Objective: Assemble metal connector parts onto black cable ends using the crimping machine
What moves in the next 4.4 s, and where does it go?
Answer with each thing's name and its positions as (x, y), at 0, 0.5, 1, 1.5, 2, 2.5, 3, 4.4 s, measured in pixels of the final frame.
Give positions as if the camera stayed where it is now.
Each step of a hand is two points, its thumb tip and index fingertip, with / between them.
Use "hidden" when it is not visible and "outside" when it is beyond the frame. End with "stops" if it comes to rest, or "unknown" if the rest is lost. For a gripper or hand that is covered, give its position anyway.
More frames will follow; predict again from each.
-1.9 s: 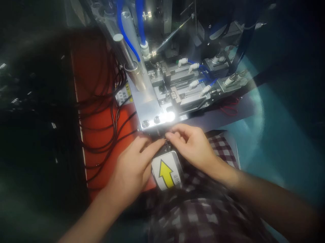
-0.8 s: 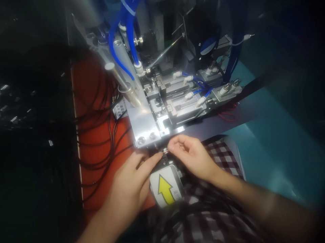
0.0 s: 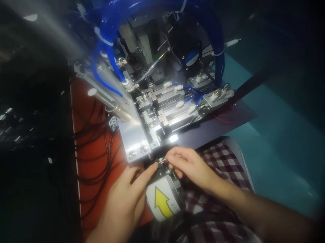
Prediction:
black cable with stripped wire end: (159, 162) (162, 161) (156, 164) (149, 168) (148, 168) (146, 170) (148, 169) (149, 167)
left hand: (142, 180)/(157, 166) (138, 182)/(160, 161) (140, 179)/(151, 166) (121, 186)/(140, 174) (124, 185)/(141, 174) stops
right hand: (166, 157)/(168, 164) (165, 162)/(167, 166) (168, 159)/(169, 165) (165, 160)/(166, 163) (171, 160)/(164, 158) (173, 170)/(162, 168) (163, 157)/(171, 168) (166, 161)/(169, 167)

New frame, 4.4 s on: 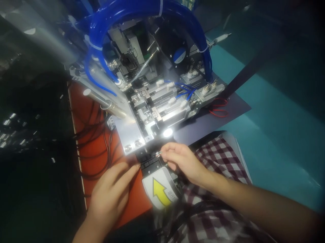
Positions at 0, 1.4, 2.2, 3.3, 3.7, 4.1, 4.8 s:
black cable with stripped wire end: (146, 161) (135, 172) (126, 179) (124, 175) (118, 159) (119, 160) (122, 158)
black cable with stripped wire end: hidden hidden hidden hidden hidden (178, 236) outside
left hand: (123, 177)/(136, 168) (118, 184)/(134, 174) (103, 198)/(120, 189) (103, 191)/(120, 179) (100, 172)/(116, 164) (106, 170)/(118, 164) (109, 167)/(120, 162)
right hand: (161, 154)/(164, 159) (159, 172)/(146, 168) (165, 154)/(171, 161) (192, 191)/(205, 197) (187, 214)/(200, 215) (181, 234)/(192, 237) outside

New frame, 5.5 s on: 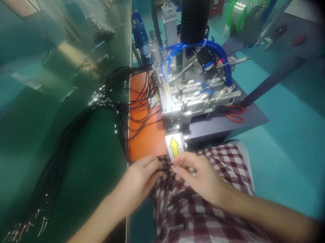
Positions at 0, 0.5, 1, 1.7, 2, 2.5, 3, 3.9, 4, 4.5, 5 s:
black cable with stripped wire end: (167, 169) (168, 164) (177, 144) (176, 131) (177, 129) (176, 133) (175, 133) (182, 143) (182, 144) (179, 137) (177, 136)
left hand: (162, 175)/(166, 174) (159, 174)/(166, 167) (175, 147)/(177, 154) (176, 129)/(174, 136) (176, 126)/(176, 132) (176, 133)/(174, 137) (175, 133)/(175, 133) (185, 146)/(181, 140) (186, 148)/(182, 143) (179, 136)/(176, 142) (176, 135)/(173, 141)
right hand: (174, 169)/(171, 166) (177, 164)/(174, 163) (181, 143)/(182, 147) (177, 132)/(181, 138) (181, 131)/(183, 137) (179, 136)/(179, 135) (176, 132)/(179, 136) (183, 139)/(185, 144) (185, 140)/(185, 145) (182, 129)/(182, 130) (176, 134)/(179, 138)

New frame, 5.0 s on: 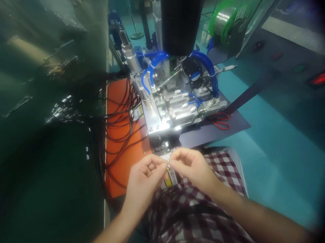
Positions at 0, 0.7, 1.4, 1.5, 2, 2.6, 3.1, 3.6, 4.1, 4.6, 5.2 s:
black cable with stripped wire end: (168, 163) (167, 164) (168, 164) (167, 163) (166, 149) (166, 145) stops
left hand: (168, 162)/(164, 169) (168, 162)/(164, 169) (169, 164)/(168, 168) (168, 162)/(166, 169) (166, 151)/(167, 152) (167, 144)/(165, 149) (164, 147)/(161, 145) (161, 147)/(160, 148) (160, 149)/(162, 147) (161, 147)/(164, 145) (160, 148)/(164, 145)
right hand: (168, 162)/(172, 166) (170, 162)/(174, 170) (170, 158)/(174, 166) (171, 153)/(173, 163) (170, 147)/(170, 153) (168, 141)/(168, 147) (170, 140)/(172, 145) (170, 141)/(170, 145) (167, 143)/(169, 146) (168, 140)/(171, 145) (171, 143)/(172, 146)

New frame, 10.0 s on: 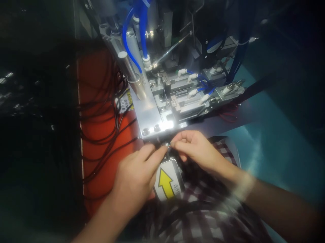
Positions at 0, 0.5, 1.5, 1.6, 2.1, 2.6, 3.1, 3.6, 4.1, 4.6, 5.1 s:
black cable with stripped wire end: (167, 146) (167, 146) (164, 145) (164, 146) (167, 146) (167, 146) (162, 149) (162, 149) (158, 150) (155, 152) (154, 154)
left hand: (157, 159)/(166, 149) (155, 158)/(165, 148) (158, 156)/(163, 149) (158, 156)/(164, 149) (157, 158)/(166, 148) (156, 157)/(166, 147) (150, 157)/(160, 153) (148, 160)/(160, 153) (143, 159)/(153, 154) (133, 162)/(150, 156) (134, 165)/(149, 157)
right hand: (174, 148)/(173, 149) (172, 145)/(172, 145) (165, 143)/(168, 146) (166, 144)/(169, 147) (169, 141)/(173, 148) (171, 141)/(173, 147) (168, 140)/(173, 151) (169, 140)/(172, 149) (169, 142)/(172, 149) (169, 141)/(172, 148) (165, 150)/(169, 148)

